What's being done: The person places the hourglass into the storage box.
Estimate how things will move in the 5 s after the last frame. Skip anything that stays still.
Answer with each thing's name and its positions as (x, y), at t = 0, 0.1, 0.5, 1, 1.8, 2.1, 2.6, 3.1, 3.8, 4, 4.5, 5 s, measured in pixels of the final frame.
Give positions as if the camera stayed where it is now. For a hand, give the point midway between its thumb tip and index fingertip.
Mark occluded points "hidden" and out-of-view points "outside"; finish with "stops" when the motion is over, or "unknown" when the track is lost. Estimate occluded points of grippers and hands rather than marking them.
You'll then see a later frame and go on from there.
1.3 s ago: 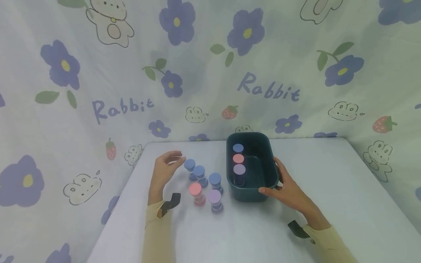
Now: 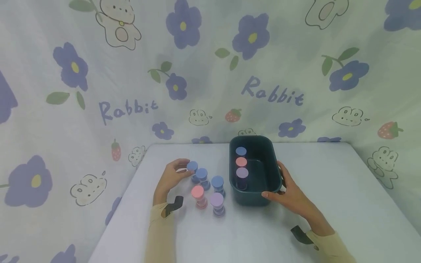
blue hourglass: (193, 171) (194, 171) (190, 170) (187, 161) (196, 157) (206, 158) (224, 162) (238, 166) (244, 175) (245, 176) (246, 179) (247, 181)
left hand: (184, 167) (185, 167) (182, 164) (176, 156) (185, 154) (194, 155) (212, 159) (227, 161) (237, 171) (237, 172) (240, 178) (241, 181)

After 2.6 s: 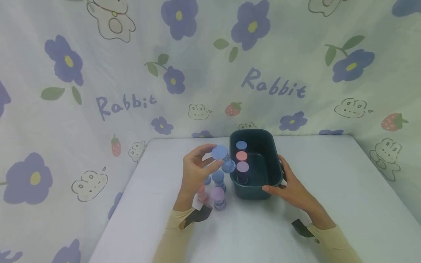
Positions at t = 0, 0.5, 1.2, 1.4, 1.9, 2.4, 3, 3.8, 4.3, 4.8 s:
blue hourglass: (224, 159) (238, 162) (244, 171) (245, 172) (246, 175) (247, 176) (248, 178) (246, 179) stops
left hand: (211, 155) (227, 157) (237, 167) (238, 168) (240, 174) (241, 176) (240, 179) (240, 179) (240, 180) (236, 164)

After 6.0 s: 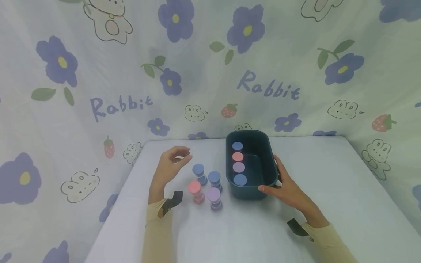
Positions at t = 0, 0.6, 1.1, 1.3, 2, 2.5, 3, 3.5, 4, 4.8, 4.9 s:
blue hourglass: (200, 174) (200, 174) (200, 174) (200, 174) (198, 173) (192, 162) (197, 156) (207, 148) (222, 140) (242, 132) (244, 133)
left hand: (183, 154) (186, 160) (191, 168) (191, 170) (191, 170) (184, 157) (186, 150) (196, 141) (211, 131) (233, 124) (236, 125)

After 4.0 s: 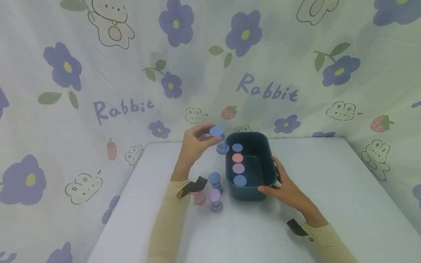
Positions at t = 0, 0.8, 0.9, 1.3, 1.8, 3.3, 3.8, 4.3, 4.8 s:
blue hourglass: (220, 139) (239, 132) (242, 133) (249, 134) (253, 138) (252, 151) stops
left hand: (210, 132) (232, 126) (235, 126) (244, 127) (248, 132) (245, 147) (245, 148) (245, 147) (243, 139)

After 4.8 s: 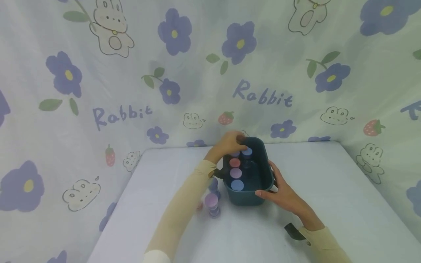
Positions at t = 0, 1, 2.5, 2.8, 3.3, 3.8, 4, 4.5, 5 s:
blue hourglass: (214, 188) (214, 188) (212, 184) (213, 184) (212, 178) (210, 168) (210, 164) (207, 157) (212, 150)
left hand: (240, 144) (206, 158) (209, 182) (209, 184) (207, 176) (203, 164) (202, 159) (200, 152) (205, 143)

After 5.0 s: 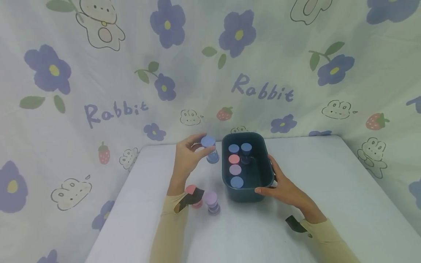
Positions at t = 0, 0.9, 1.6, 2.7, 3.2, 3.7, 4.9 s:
blue hourglass: (210, 149) (236, 136) (246, 143) (251, 156) (250, 159) (250, 161) (250, 164)
left hand: (203, 141) (229, 128) (241, 135) (246, 150) (246, 154) (246, 155) (244, 160)

